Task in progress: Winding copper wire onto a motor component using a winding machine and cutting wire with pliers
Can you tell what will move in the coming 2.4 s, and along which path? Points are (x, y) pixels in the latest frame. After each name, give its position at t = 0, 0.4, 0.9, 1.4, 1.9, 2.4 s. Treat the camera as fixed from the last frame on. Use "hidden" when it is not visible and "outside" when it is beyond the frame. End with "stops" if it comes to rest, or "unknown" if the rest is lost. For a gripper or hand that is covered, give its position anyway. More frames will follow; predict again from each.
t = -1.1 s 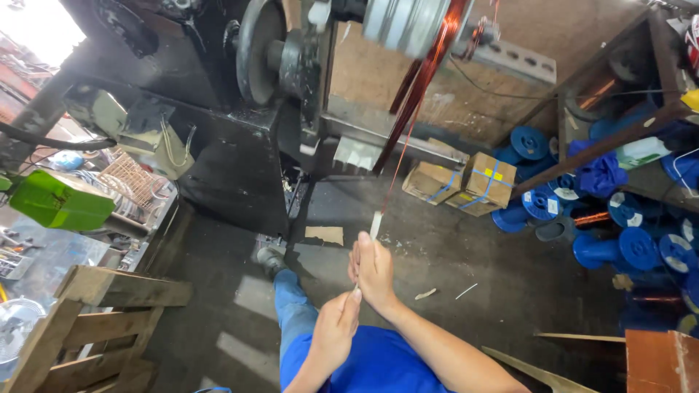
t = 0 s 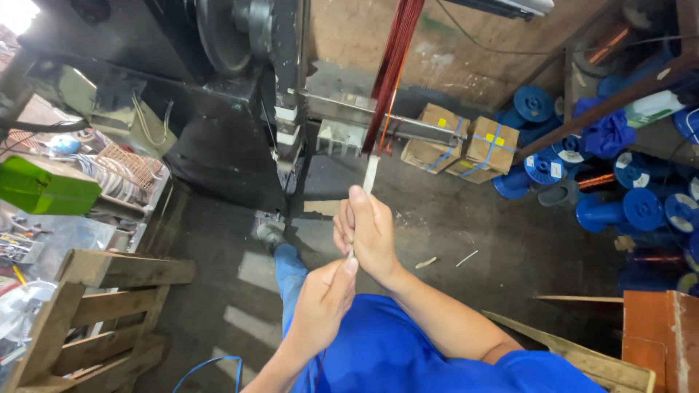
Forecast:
white wire guide tube: (370, 176) (370, 191) (369, 188) (369, 174) (361, 193) (369, 181)
copper wire strand: (386, 122) (384, 149) (385, 136) (387, 125) (373, 161) (381, 146)

